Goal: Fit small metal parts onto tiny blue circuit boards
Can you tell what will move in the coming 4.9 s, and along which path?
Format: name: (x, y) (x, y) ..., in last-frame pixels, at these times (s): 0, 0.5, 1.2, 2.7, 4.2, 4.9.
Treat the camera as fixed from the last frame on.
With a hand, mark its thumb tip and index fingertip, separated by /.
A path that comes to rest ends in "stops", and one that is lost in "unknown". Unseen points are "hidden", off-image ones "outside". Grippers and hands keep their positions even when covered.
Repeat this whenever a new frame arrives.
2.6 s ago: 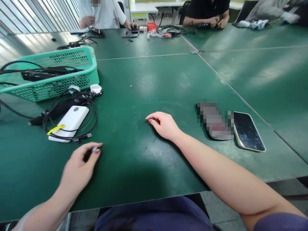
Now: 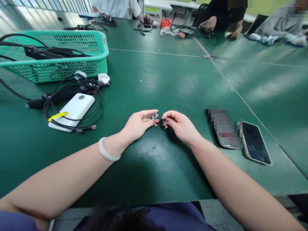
tiny blue circuit board: (154, 117) (158, 119) (159, 121) (152, 113) (155, 118) (155, 116)
left hand: (159, 121)/(158, 111) (161, 124)/(160, 113) (162, 126)/(161, 117) (151, 113)/(150, 110) (161, 120)/(156, 115) (160, 121)/(156, 114)
right hand: (164, 119)/(163, 119) (161, 118)/(165, 121) (158, 119)/(163, 123) (158, 122)/(156, 126) (157, 120)/(159, 119) (158, 118)/(159, 119)

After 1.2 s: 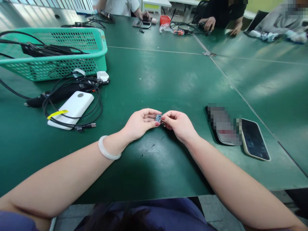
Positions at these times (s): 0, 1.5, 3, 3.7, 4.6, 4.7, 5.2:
tiny blue circuit board: (158, 119) (151, 111) (155, 115) stops
left hand: (162, 124)/(160, 115) (151, 111)/(149, 108) (161, 118)/(156, 113) (159, 119)/(156, 111) (157, 120)/(161, 113) (157, 119)/(161, 113) (157, 120)/(158, 113)
right hand: (158, 116)/(163, 121) (158, 120)/(156, 124) (156, 118)/(159, 117) stops

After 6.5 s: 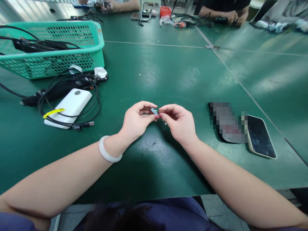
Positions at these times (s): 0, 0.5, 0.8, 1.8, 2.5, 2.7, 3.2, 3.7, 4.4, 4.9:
tiny blue circuit board: (154, 112) (155, 112) (155, 113) (144, 104) (158, 115) (160, 118) (148, 104) (152, 110) (155, 114) (156, 115)
left hand: (160, 117)/(156, 109) (157, 117)/(157, 109) (157, 117)/(158, 110) (147, 106)/(143, 100) (161, 115)/(157, 110) (162, 118)/(159, 112) (149, 107)/(147, 101) (153, 112)/(151, 106) (162, 117)/(156, 111) (162, 117)/(156, 111)

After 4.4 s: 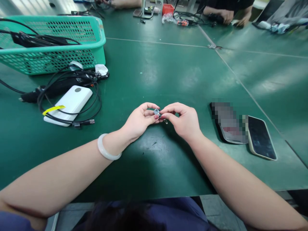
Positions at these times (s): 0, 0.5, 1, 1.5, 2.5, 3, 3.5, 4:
tiny blue circuit board: (157, 113) (157, 113) (153, 108) (154, 108) (153, 108) (156, 112) stops
small dark metal strip with silver tip: (166, 121) (166, 121) hidden hidden (163, 115) (160, 112) (160, 111) (162, 112)
left hand: (164, 115)/(158, 109) (164, 116)/(158, 109) (154, 110)/(155, 102) (155, 111)/(157, 102) (156, 112)/(156, 102) (162, 116)/(160, 106) (161, 115)/(159, 107) (162, 115)/(158, 108)
right hand: (161, 114)/(159, 114) (160, 115)/(160, 112) (164, 120)/(164, 117) (169, 114)/(165, 116) (168, 113)/(166, 116) (163, 111)/(160, 114) (161, 111)/(160, 114) (167, 109)/(163, 112)

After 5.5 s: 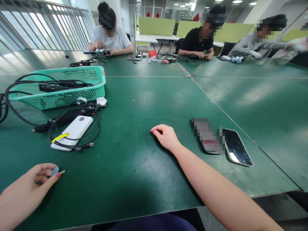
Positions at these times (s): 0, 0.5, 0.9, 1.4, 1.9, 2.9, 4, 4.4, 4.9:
tiny blue circuit board: hidden hidden hidden (138, 138) (139, 133) (140, 133) (144, 135) stops
right hand: (153, 130)/(150, 132) (152, 130)/(149, 132) (151, 131)/(149, 133) (150, 131)/(148, 133) (139, 139)/(138, 136) (148, 134)/(147, 133) stops

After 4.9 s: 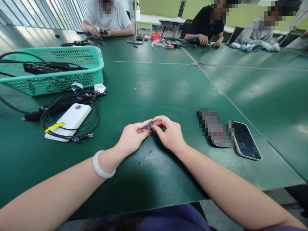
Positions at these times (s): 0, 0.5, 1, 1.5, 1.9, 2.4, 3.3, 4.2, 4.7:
tiny blue circuit board: (149, 126) (149, 126) (150, 126) (150, 125) (150, 125) (148, 125) (146, 123) (147, 125) (139, 117)
left hand: (153, 130)/(153, 120) (152, 130)/(153, 119) (153, 131)/(153, 120) (152, 129)/(152, 118) (153, 130)/(152, 118) (155, 130)/(152, 120) (151, 124)/(146, 119) (155, 130)/(149, 123) (140, 117)/(138, 113)
right hand: (152, 125)/(151, 122) (153, 125)/(151, 122) (152, 125)/(153, 122) (153, 122)/(153, 126) (152, 122)/(153, 126) (151, 122)/(152, 125) (155, 122)/(155, 125) (150, 123)/(149, 125) (147, 128)/(146, 127)

